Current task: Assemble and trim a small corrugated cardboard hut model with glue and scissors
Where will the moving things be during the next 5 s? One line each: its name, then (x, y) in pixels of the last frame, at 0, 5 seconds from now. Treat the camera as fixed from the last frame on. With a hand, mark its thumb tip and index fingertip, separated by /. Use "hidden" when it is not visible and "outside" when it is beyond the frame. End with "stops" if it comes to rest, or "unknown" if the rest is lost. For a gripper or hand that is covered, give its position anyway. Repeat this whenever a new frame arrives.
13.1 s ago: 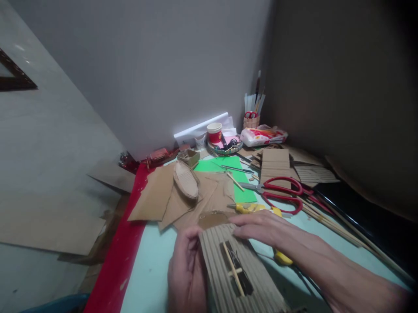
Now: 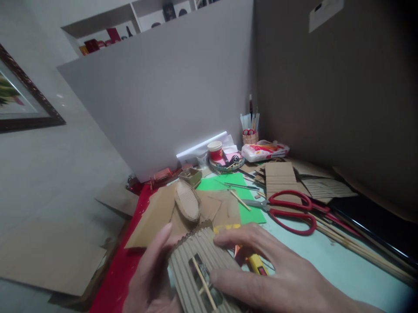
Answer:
corrugated cardboard hut model: (204, 272) (214, 232)
left hand: (158, 266)/(164, 233) (214, 253)/(204, 214)

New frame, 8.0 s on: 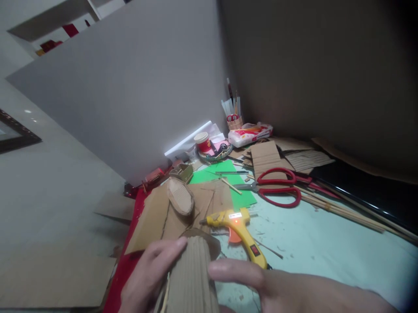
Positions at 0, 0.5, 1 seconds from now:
corrugated cardboard hut model: (191, 276) (180, 270) (125, 284)

